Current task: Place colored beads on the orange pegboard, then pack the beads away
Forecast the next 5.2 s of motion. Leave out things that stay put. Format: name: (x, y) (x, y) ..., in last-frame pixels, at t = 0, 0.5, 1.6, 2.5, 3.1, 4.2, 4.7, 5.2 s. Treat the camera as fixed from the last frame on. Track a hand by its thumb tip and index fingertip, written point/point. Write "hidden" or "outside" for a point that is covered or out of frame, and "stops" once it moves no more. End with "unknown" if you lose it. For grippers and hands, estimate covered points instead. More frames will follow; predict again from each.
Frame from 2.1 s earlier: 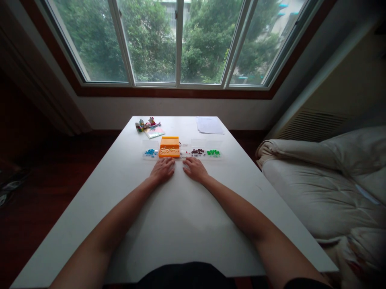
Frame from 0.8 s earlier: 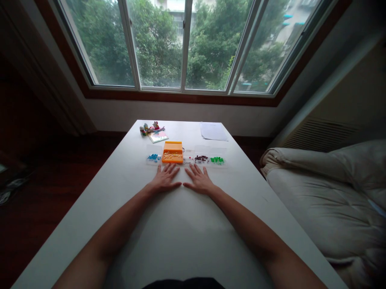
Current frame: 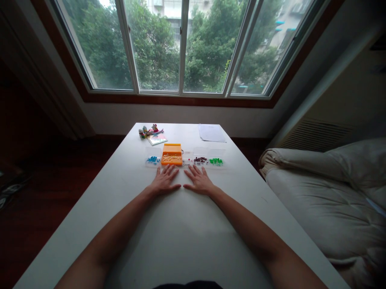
clear plastic box with dark brown beads: (201, 159) (201, 159) (201, 159) (201, 159) (201, 159) (201, 159) (201, 162) (185, 166)

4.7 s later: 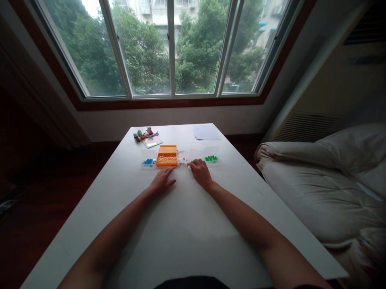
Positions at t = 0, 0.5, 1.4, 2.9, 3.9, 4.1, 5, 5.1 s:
clear plastic box with dark brown beads: (195, 160) (179, 164) (176, 162) (177, 168) (178, 172) stops
clear plastic box for green beads: (211, 157) (211, 157) (209, 157) (204, 161) (196, 165) (196, 164) (182, 168) (181, 169)
left hand: (175, 181)/(176, 167) (178, 178)/(174, 163) (176, 172)/(170, 158) (177, 176)/(171, 161) (178, 182)/(175, 166) stops
right hand: (192, 168)/(186, 164) (179, 178)/(174, 177) (210, 157)/(211, 155) (212, 161)/(214, 159) (202, 160)/(202, 163) (202, 157)/(202, 161) (189, 166)/(188, 165) (188, 168)/(187, 166)

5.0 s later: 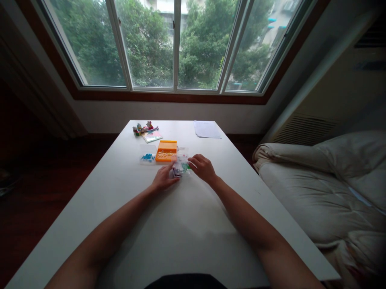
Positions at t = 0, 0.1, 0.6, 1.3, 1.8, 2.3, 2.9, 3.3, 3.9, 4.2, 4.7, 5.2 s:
clear plastic box for green beads: (183, 165) (182, 166) (181, 165) (206, 153) (206, 160) (200, 157) stops
clear plastic box for a few red beads: (183, 153) (183, 153) (183, 153) (183, 153) (183, 153) (183, 153) (183, 153) (183, 153) (191, 146) (180, 160) (171, 165) (169, 165)
left hand: (178, 180)/(176, 162) (178, 179)/(176, 162) (177, 178)/(174, 159) (174, 174)/(165, 154) stops
right hand: (189, 164)/(188, 162) (189, 165)/(187, 163) (190, 165)/(189, 162) (214, 152)/(213, 153) (215, 155)/(217, 150) (202, 158)/(202, 157) (195, 159)/(196, 152) (186, 152)/(188, 150) (198, 143)/(197, 145) (183, 155)/(182, 155) (174, 165)/(170, 165) (173, 167)/(167, 165)

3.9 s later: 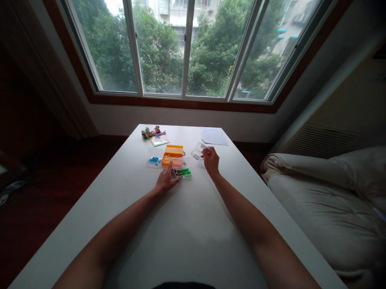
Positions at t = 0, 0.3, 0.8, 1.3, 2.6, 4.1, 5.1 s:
clear plastic box for a few red beads: (199, 152) (187, 165) (178, 170) (176, 169) (201, 165) (197, 166) hidden
clear plastic box for blue beads: (154, 160) (154, 160) (154, 160) (154, 160) (154, 160) (154, 160) (177, 162)
left hand: (180, 178)/(173, 161) (180, 178)/(172, 160) (180, 178)/(173, 160) (180, 178)/(173, 160) (164, 183)/(165, 183) (156, 165)/(155, 160) (178, 169)/(180, 168)
right hand: (206, 149)/(204, 151) (190, 160)/(189, 161) (181, 170)/(177, 169) (180, 171)/(174, 169) (209, 160)/(208, 157) (197, 168)/(195, 166) (192, 163)/(192, 157)

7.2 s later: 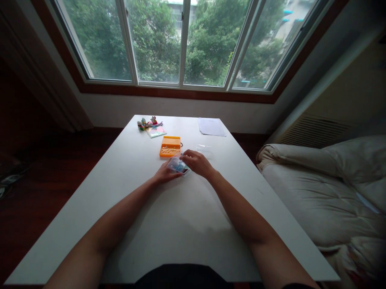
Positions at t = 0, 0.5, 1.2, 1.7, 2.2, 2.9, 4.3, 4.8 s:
clear plastic box for blue beads: (177, 164) (178, 165) (200, 155) (197, 156) (194, 157) stops
left hand: (182, 174)/(180, 160) (180, 172)/(178, 159) (172, 168)/(178, 158) (168, 162)/(173, 157) (164, 170)/(161, 170) (161, 173)/(161, 173) (159, 156)/(160, 153) (159, 159)/(159, 158)
right hand: (185, 161)/(181, 160) (183, 163)/(178, 163) (207, 151)/(204, 148) (203, 153)/(201, 152) (200, 156)/(198, 155) (192, 163)/(192, 163) (194, 159)/(192, 159) (194, 159)/(192, 160)

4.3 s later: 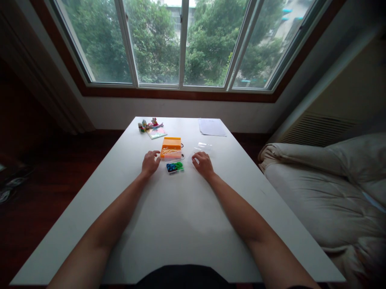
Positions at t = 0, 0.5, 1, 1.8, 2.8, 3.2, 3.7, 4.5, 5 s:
clear plastic box with dark brown beads: (175, 165) (175, 165) (175, 165) (175, 165) (178, 166) (181, 168) (181, 170) (176, 166) (177, 166)
orange hinged plastic box: (171, 148) (168, 149) (161, 138) (194, 149) (194, 147) (186, 151) (180, 158) (183, 153) (196, 143)
left hand: (160, 157)/(160, 154) (160, 160)/(160, 159) (156, 152)/(155, 151) (180, 164)/(181, 160) (176, 170)/(175, 161) (180, 172)/(177, 162) (181, 172)/(178, 164) (175, 166)/(173, 159) (173, 164)/(173, 156)
right hand: (194, 159)/(193, 160) (194, 159)/(193, 161) (195, 157)/(194, 158) (206, 141)/(201, 146) (203, 142)/(204, 151) (194, 148)/(195, 154) (189, 156)/(189, 157) (193, 154)/(193, 155) (208, 144)/(206, 150)

